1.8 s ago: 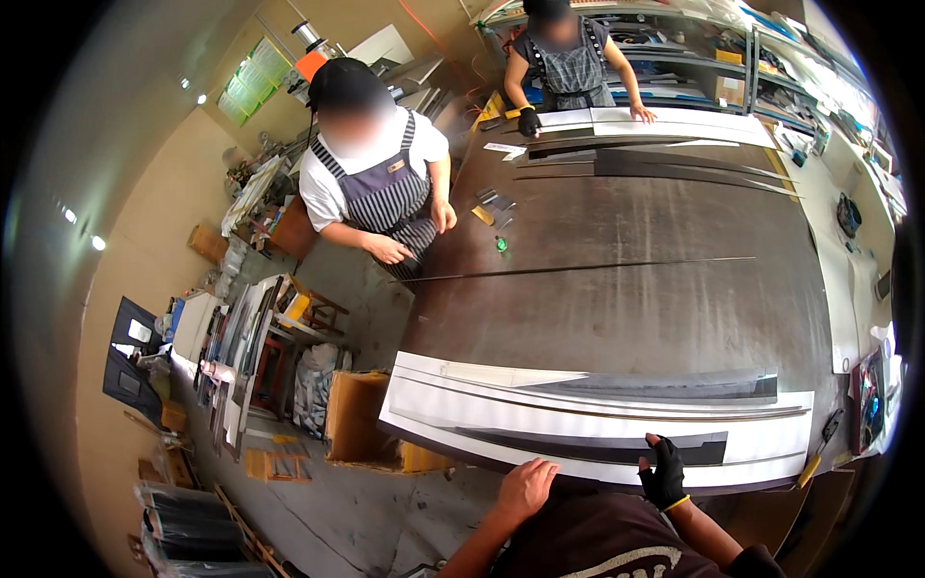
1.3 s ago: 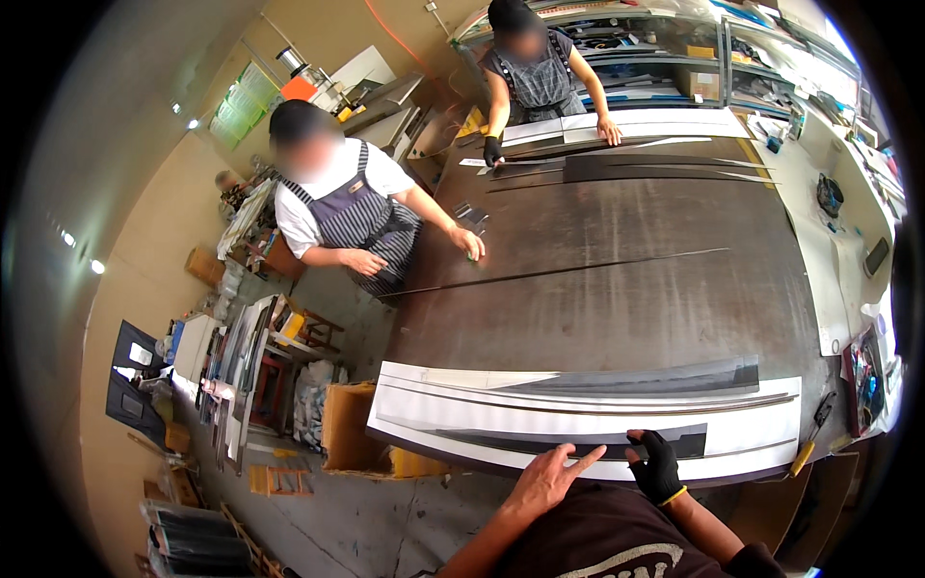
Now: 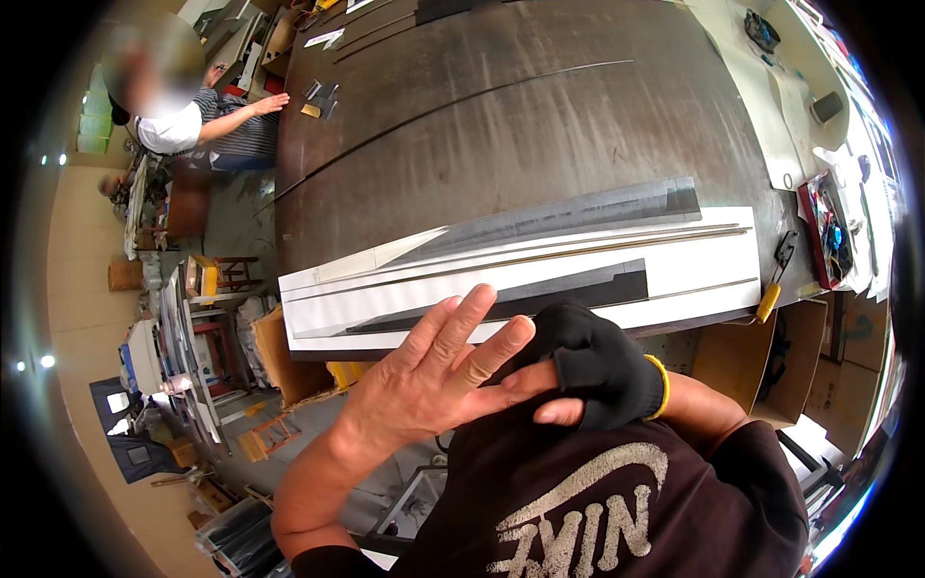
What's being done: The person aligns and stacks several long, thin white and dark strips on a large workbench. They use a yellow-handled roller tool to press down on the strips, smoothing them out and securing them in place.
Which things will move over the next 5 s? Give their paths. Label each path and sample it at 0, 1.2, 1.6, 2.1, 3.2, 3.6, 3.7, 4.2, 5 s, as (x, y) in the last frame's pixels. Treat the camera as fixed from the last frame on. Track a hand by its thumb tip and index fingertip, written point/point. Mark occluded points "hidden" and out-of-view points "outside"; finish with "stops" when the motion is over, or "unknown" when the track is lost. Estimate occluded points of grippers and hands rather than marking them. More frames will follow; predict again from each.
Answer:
dark tapered sheet attached to a thin rod: (523, 299) (523, 299) (523, 299) (523, 299) (509, 301) (510, 304) (511, 304) (474, 223) (429, 192)
left hand: (494, 356)/(565, 357) (507, 346)/(557, 345) (535, 381)/(578, 344) (492, 353)/(536, 346) (439, 329)/(445, 334) (439, 323)/(446, 327) (436, 322)/(443, 325) (379, 227)/(388, 238) (440, 309)/(420, 295)
right hand: (538, 417)/(515, 382) (535, 409)/(500, 399) (526, 407)/(502, 368) (590, 316)/(518, 301) (697, 293)/(693, 287) (700, 293)/(705, 286) (704, 288)/(711, 285) (677, 197)/(681, 194) (596, 148)/(597, 142)

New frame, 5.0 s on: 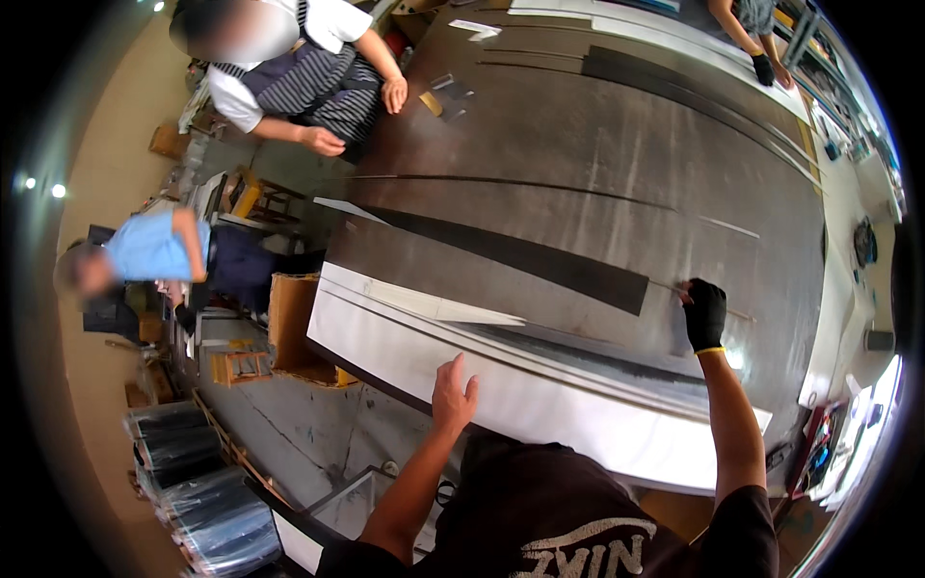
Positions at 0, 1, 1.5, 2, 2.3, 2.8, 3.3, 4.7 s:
dark tapered sheet attached to a thin rod: (513, 253) outside stops
long thin metal rod: (528, 371) (528, 371) (528, 371) (551, 368) (557, 364) (551, 366) (544, 392) (520, 374)
left hand: (475, 377)/(462, 356) (479, 409)/(477, 379) (488, 412)/(484, 383) (463, 253)/(377, 183) (519, 339)/(489, 285) (486, 396)/(465, 368) (480, 398)/(454, 373) (461, 394)/(425, 377)
right hand: (683, 298)/(688, 293) (616, 494)/(619, 496) (700, 438)/(709, 422) (716, 422)/(722, 414) (710, 421)/(713, 416) (723, 429)/(721, 426) (727, 439)/(726, 439) (716, 435)/(716, 430)

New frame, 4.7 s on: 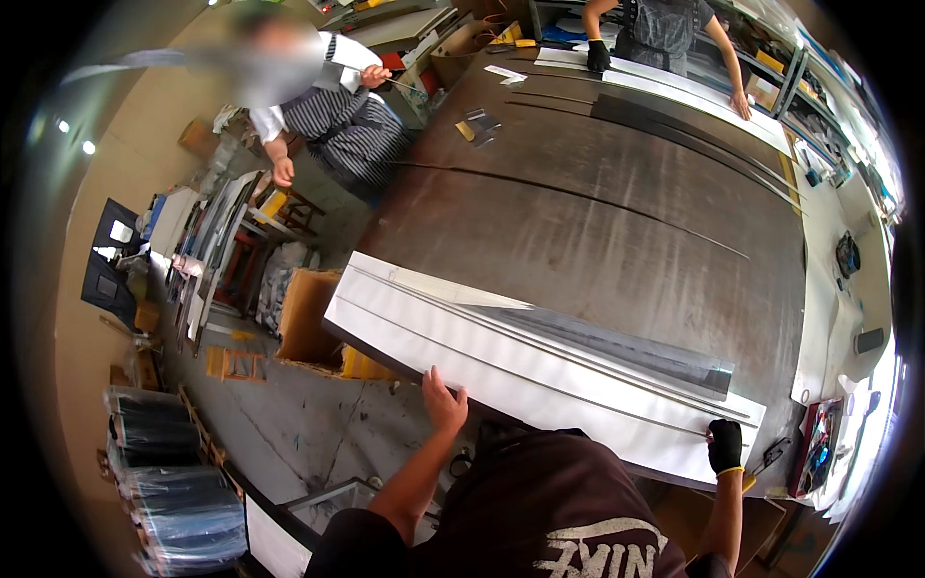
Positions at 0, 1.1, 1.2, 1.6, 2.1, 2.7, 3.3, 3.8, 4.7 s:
long thin metal rod: (520, 376) (539, 391) stops
dark tapered sheet with pale tip and white backing: (564, 331) (564, 331) (564, 331) (595, 352) (598, 357) (588, 343) (606, 344) (637, 335) (619, 332)
left hand: (463, 389)/(431, 368) (493, 361)/(488, 325) (510, 360)/(515, 324) (537, 361)/(546, 324) (547, 364)/(548, 323) (557, 337)/(538, 306) (489, 308)/(499, 321) (553, 332)/(568, 346) (461, 280)/(468, 281)
right hand: (710, 439)/(710, 433) (709, 416)/(716, 406) (713, 400)/(725, 388) (713, 385)/(729, 366) (727, 377)/(730, 372) (748, 376)/(743, 380) (808, 375)/(801, 358) (816, 334)/(804, 325) (812, 368)/(813, 351)

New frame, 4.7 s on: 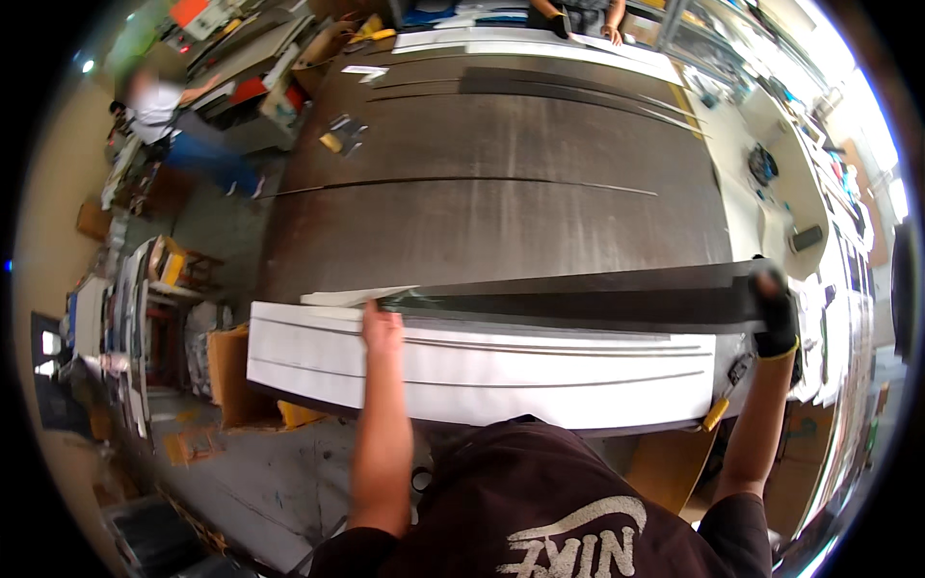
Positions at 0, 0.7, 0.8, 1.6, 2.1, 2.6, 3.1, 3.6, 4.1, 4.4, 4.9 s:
dark tapered sheet with pale tip and white backing: (542, 301) (494, 414) (490, 413) (475, 403) (468, 405) (463, 408) (467, 405) (467, 408) (470, 407) (460, 405) (457, 404)
short white backing strip: hidden hidden hidden hidden hidden hidden hidden hidden (335, 386) (300, 382) (349, 389)
left hand: (366, 298)/(373, 297) (327, 394)/(318, 394) (333, 392)/(323, 392) (424, 392)/(412, 394) (423, 391)/(410, 395) (417, 392)/(408, 396) (417, 394)/(410, 395) (423, 392)/(417, 393) (304, 376)/(307, 377) (245, 367)/(247, 368) (338, 398)/(321, 389)
right hand: (757, 288)/(754, 271) (649, 405)/(648, 405) (656, 402)/(659, 394) (484, 418)/(491, 414) (486, 418)/(489, 413) (483, 420)/(487, 418) (484, 419)/(487, 416) (483, 419)/(487, 416) (485, 418)/(490, 415) (490, 416)/(497, 413) (497, 414)/(504, 413)

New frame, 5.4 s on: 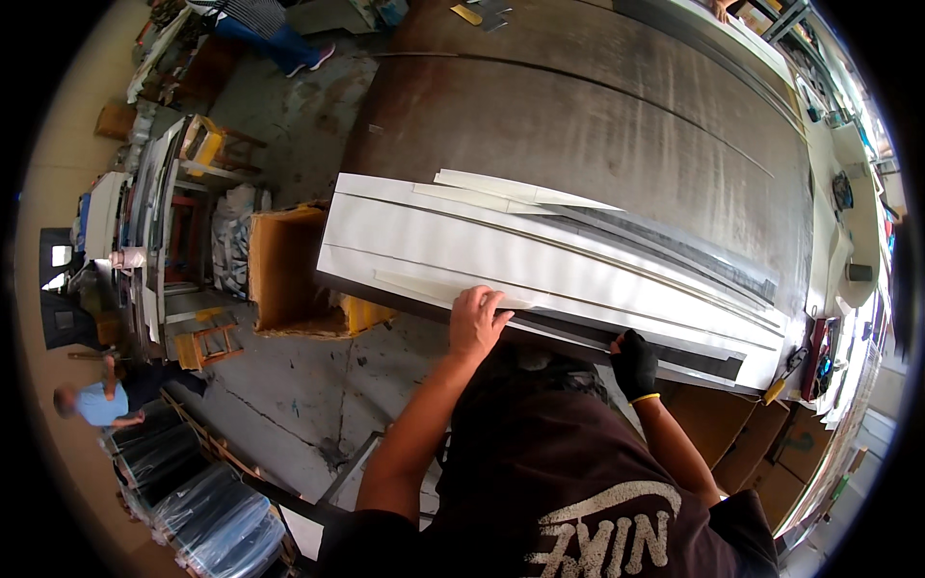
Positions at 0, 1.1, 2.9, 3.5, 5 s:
dark tapered sheet with pale tip and white backing: (561, 325) (565, 324) (586, 333) (616, 345) (616, 338)
short white backing strip: (441, 290) (225, 293) hidden hidden hidden
left hand: (507, 312)/(501, 295) (204, 294)/(202, 293) (488, 315)/(499, 315) (472, 303)/(486, 301) (437, 296)/(436, 283)
right hand: (613, 345)/(621, 345) (620, 344)/(626, 343) (663, 355)/(655, 349) (662, 350)/(653, 339) (750, 356)/(752, 348)

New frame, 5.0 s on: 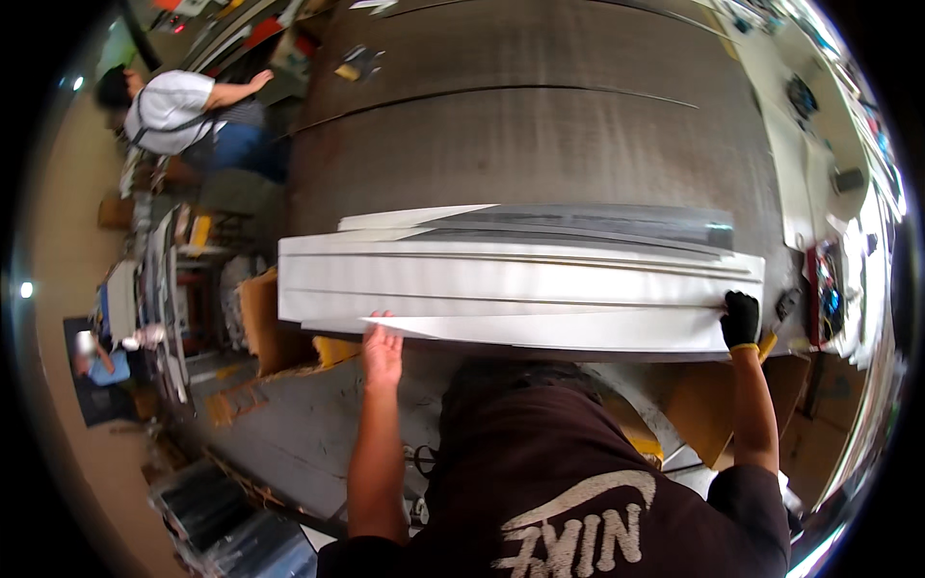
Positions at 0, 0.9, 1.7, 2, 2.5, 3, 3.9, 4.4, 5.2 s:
long thin metal rod: (513, 301) (513, 301) (513, 301) (513, 301) (513, 301) (513, 301) (535, 295) stops
dark tapered sheet with pale tip and white backing: (542, 329) (474, 330) (394, 338) (394, 331) (366, 323) (358, 318) (346, 322) stops
left hand: (372, 326)/(373, 315) (362, 327)/(373, 314) (309, 312)/(325, 301) (306, 315)/(312, 310) (300, 311)/(301, 306) (299, 310)/(289, 301) stops
right hand: (726, 310)/(725, 301) (389, 322)/(383, 305) (378, 329)/(379, 318) (397, 322)/(398, 315) (333, 322)/(334, 309) (331, 306)/(339, 300) (328, 301)/(333, 294) stops

